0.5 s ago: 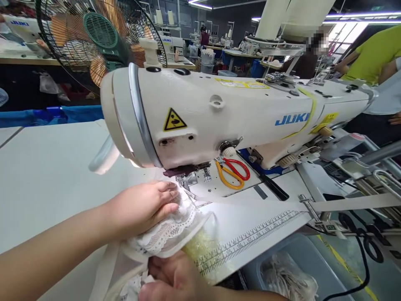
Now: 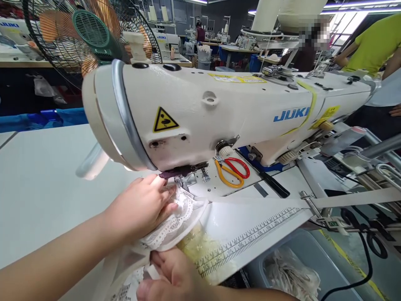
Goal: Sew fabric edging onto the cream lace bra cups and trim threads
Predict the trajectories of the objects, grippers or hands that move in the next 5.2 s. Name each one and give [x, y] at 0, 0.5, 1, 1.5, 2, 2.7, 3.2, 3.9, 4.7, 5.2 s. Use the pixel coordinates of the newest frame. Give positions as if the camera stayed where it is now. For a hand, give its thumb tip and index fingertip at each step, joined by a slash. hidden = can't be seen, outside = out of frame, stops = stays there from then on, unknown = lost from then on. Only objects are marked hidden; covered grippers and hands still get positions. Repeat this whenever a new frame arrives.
cream lace bra: [150, 247] [139, 262] [148, 259] [143, 255] [136, 243] [131, 228] [130, 229] [153, 219] [158, 212] [160, 209]
left hand: [175, 202]/[168, 200] [155, 213]/[173, 202] [171, 250]/[189, 237] [165, 226]/[181, 224] [163, 208]/[179, 208] [158, 187]/[171, 187] [157, 206]/[157, 210] [153, 212]/[167, 199] [158, 198]/[168, 190] [165, 218]/[166, 199]
right hand: outside/[119, 249] [172, 269]/[163, 250] [200, 219]/[199, 227] [196, 220]/[184, 213] [197, 219]/[184, 211] [197, 218]/[184, 211] [196, 222]/[185, 216] [182, 231]/[187, 241] [183, 220]/[184, 217] [197, 231]/[189, 224]

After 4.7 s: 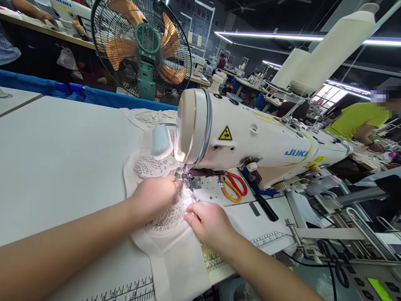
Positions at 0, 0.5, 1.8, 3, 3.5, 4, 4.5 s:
cream lace bra: [163, 205] [167, 202] [169, 192] [168, 182] [168, 180] [167, 175] [163, 168]
left hand: [167, 191]/[174, 188] [174, 210]/[173, 195] [169, 190]/[168, 171] [177, 209]/[174, 199] [177, 216]/[178, 196] [176, 209]/[180, 208] [181, 223]/[189, 221]
right hand: [185, 218]/[185, 216] [197, 231]/[189, 223] [201, 229]/[185, 193] [194, 216]/[189, 206] [200, 229]/[199, 227] [201, 229]/[201, 231] [195, 227]/[193, 220]

